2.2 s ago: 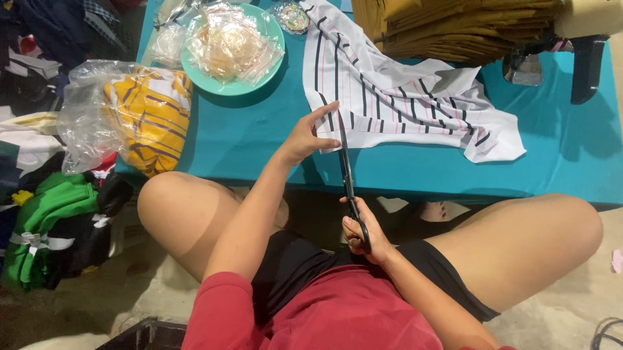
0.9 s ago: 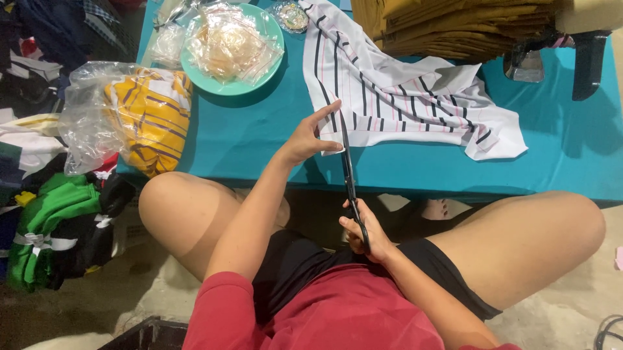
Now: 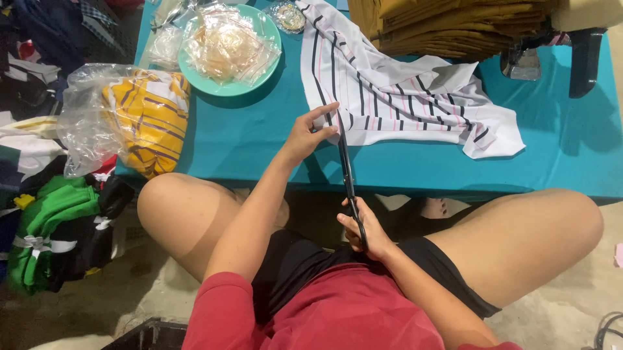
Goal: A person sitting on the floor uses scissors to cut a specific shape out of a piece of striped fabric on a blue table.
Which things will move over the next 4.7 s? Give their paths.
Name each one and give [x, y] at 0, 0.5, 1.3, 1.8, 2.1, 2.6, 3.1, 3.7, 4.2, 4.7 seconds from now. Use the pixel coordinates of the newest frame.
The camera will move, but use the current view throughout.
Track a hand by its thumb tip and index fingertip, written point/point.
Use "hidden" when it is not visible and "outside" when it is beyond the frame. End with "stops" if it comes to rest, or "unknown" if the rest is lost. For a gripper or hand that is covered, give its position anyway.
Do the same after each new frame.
left hand: [339, 128]/[338, 101] [345, 149]/[338, 101] [334, 128]/[333, 105] [343, 142]/[339, 99] [344, 143]/[337, 98] [345, 144]/[339, 99] [338, 135]/[335, 98] [341, 144]/[336, 97] [343, 143]/[336, 98] [339, 131]/[335, 98]

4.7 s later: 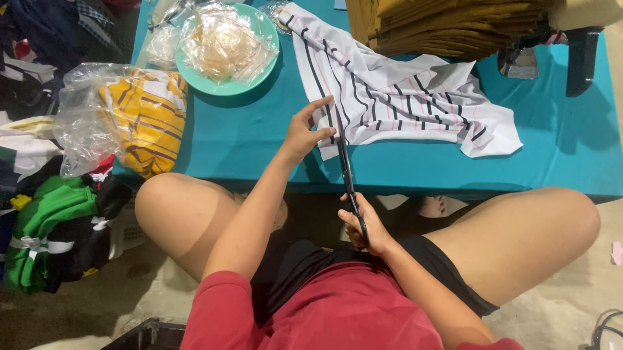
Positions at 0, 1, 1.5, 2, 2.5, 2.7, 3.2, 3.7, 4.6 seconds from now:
left hand: [337, 130]/[333, 97] [333, 122]/[331, 97] [335, 131]/[329, 93] [336, 138]/[329, 94] [337, 136]/[330, 94] [332, 121]/[327, 93] [340, 137]/[331, 93] [340, 142]/[331, 93] [340, 135]/[331, 93]

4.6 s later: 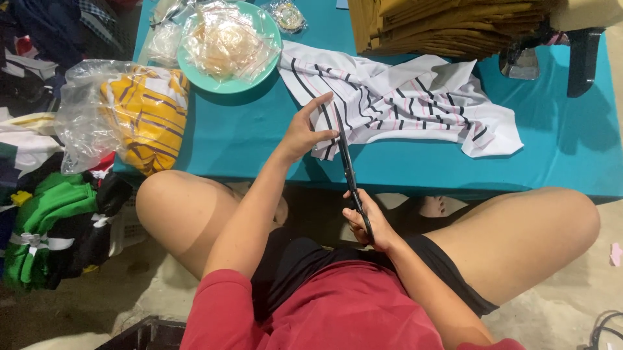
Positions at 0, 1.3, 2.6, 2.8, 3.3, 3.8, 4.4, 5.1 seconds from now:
left hand: [341, 134]/[333, 92] [340, 144]/[336, 96] [338, 139]/[332, 92] [339, 140]/[332, 91] [329, 125]/[328, 96] [333, 139]/[327, 89] [338, 143]/[330, 90] [337, 132]/[333, 94]

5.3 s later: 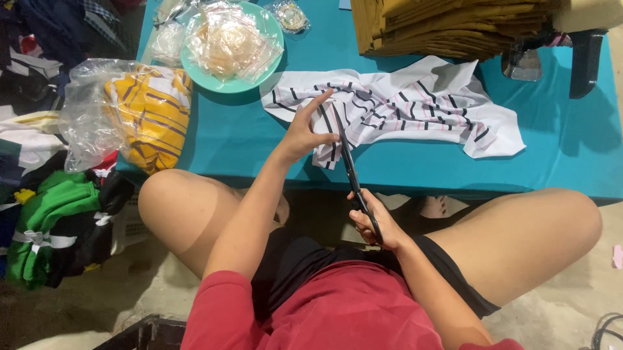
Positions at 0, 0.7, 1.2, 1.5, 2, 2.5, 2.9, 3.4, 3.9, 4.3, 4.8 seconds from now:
left hand: [344, 136]/[335, 87] [344, 142]/[332, 87] [335, 122]/[335, 98] [333, 129]/[331, 93] [344, 144]/[331, 86] [348, 152]/[337, 93] [347, 153]/[336, 94] [347, 151]/[336, 92] [332, 127]/[328, 92] [345, 142]/[333, 91] [346, 144]/[337, 94]

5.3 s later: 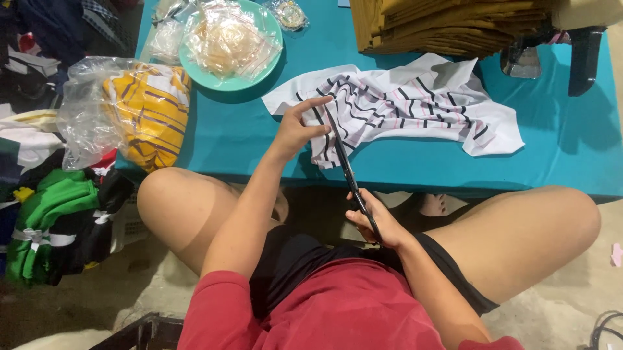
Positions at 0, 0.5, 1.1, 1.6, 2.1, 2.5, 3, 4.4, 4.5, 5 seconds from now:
left hand: [331, 131]/[331, 97] [341, 145]/[337, 97] [344, 148]/[337, 93] [329, 119]/[329, 95] [339, 139]/[330, 90] [341, 143]/[330, 90] [327, 129]/[330, 95] [325, 124]/[330, 94] [327, 131]/[331, 96] [342, 144]/[333, 92]

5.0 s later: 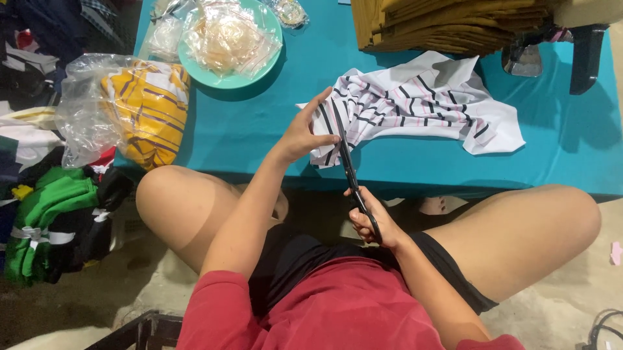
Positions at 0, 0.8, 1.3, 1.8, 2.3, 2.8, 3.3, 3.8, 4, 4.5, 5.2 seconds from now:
left hand: [342, 142]/[333, 89] [340, 143]/[329, 87] [339, 138]/[332, 90] [311, 110]/[321, 97] [324, 122]/[324, 90] [333, 138]/[327, 87] [338, 144]/[329, 87] [326, 125]/[328, 94] [330, 133]/[331, 95] [338, 146]/[331, 92] [338, 139]/[333, 92]

